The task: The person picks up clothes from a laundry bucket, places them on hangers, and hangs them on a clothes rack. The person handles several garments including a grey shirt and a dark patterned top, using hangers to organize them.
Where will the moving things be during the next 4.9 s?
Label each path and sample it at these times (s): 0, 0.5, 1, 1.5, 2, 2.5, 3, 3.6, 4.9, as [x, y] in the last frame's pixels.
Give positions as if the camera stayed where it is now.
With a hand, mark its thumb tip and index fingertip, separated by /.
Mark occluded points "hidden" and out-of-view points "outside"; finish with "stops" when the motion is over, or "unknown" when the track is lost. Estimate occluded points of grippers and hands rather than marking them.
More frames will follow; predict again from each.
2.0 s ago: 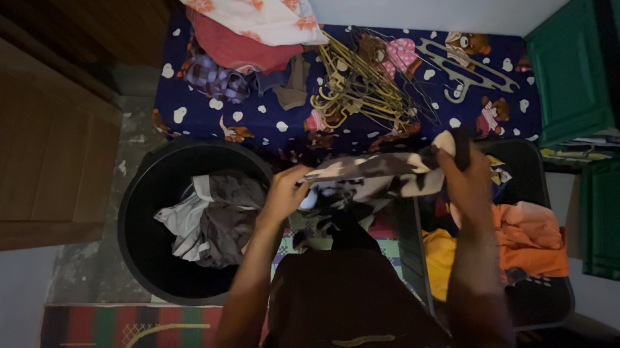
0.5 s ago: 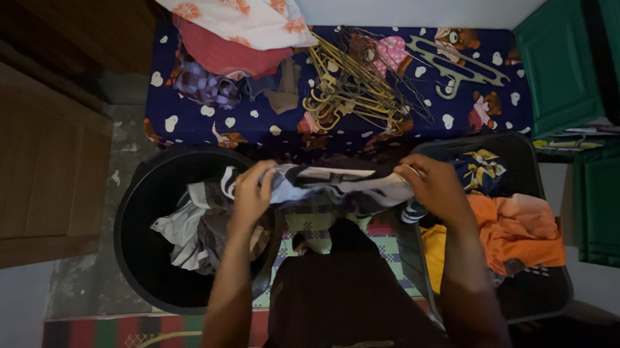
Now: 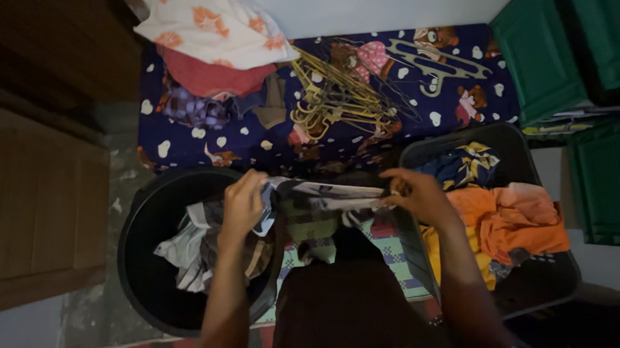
black and grey patterned garment: [325, 198] [326, 212] [321, 224] [308, 201] [307, 196] [314, 192] [314, 189] [312, 187] [319, 184]
thin wire hanger: [392, 85] [392, 85] [392, 85] [392, 85] [390, 93] [443, 79] [468, 73] stops
thin wire hanger: hidden hidden hidden hidden hidden [389, 128] [389, 128] [392, 127] [509, 92]
left hand: [261, 180]/[264, 177] [273, 213]/[273, 203] [276, 220]/[277, 210] [281, 203]/[282, 192] [288, 203]/[287, 195] [292, 201]/[292, 192] [296, 197]/[294, 190] [296, 197]/[295, 189] [299, 194]/[300, 185]
right hand: [384, 203]/[385, 180] [380, 209]/[383, 205] [381, 210]/[380, 206] [382, 136]/[383, 129] [386, 131]/[386, 129] [436, 118]/[435, 116] [376, 138]/[379, 131] [394, 123]/[392, 121] [507, 108]/[496, 99]

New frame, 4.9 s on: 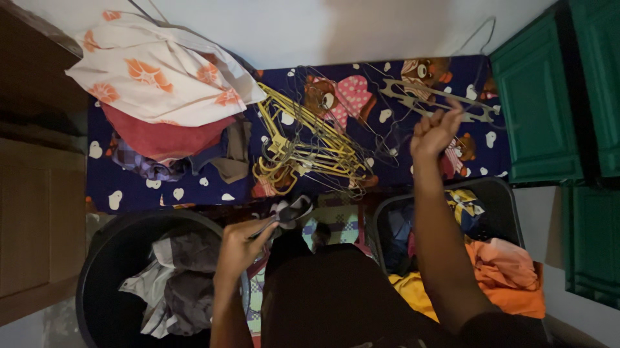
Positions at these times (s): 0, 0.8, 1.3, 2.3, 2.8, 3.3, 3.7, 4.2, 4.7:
black and grey patterned garment: [293, 213] [332, 205] [319, 230] [288, 215] [290, 213] [282, 219] stops
thin wire hanger: [455, 92] [412, 134] [396, 111] hidden hidden hidden hidden hidden hidden
thin wire hanger: hidden hidden hidden [291, 152] [317, 139] [393, 134] [398, 134] [398, 134] hidden
thin wire hanger: hidden hidden hidden hidden hidden hidden [308, 141] [340, 103] [375, 86]
left hand: [274, 226]/[274, 217] [348, 177]/[340, 172] [330, 189]/[328, 180] [280, 181]/[276, 174] [271, 177]/[278, 180] [265, 181]/[271, 181] [277, 178]/[283, 177] [270, 185]/[266, 184] [270, 180]/[262, 169]
right hand: [457, 107]/[445, 100] [427, 110]/[422, 108] [401, 102]/[405, 80] [305, 153]/[308, 150] [334, 116]/[327, 113] [382, 114]/[378, 113] [332, 149]/[333, 135] [359, 121]/[354, 110] [409, 112]/[401, 108]

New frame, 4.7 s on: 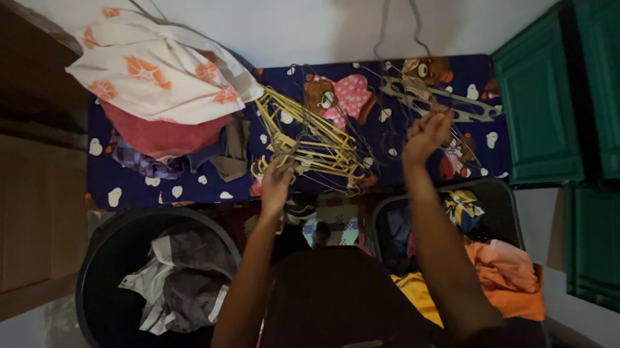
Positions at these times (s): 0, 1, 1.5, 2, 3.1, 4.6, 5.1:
black and grey patterned garment: [298, 210] [338, 205] [338, 207] [291, 218] [291, 214] stops
thin wire hanger: [412, 82] [413, 99] [400, 107] [406, 122] hidden hidden hidden
thin wire hanger: hidden hidden hidden [307, 137] [313, 120] [414, 132] hidden
thin wire hanger: hidden hidden hidden hidden hidden [318, 144] [365, 122]
left hand: [290, 168]/[283, 155] [343, 175]/[349, 162] [338, 184]/[340, 161] [274, 181]/[269, 174] [279, 168]/[281, 165] [282, 165]/[278, 157] [274, 167]/[282, 168]
right hand: [443, 112]/[435, 108] [418, 131]/[408, 131] [403, 117]/[395, 116] [416, 135]/[409, 125] [339, 117]/[338, 110] [331, 149]/[333, 147] [377, 129]/[372, 129]

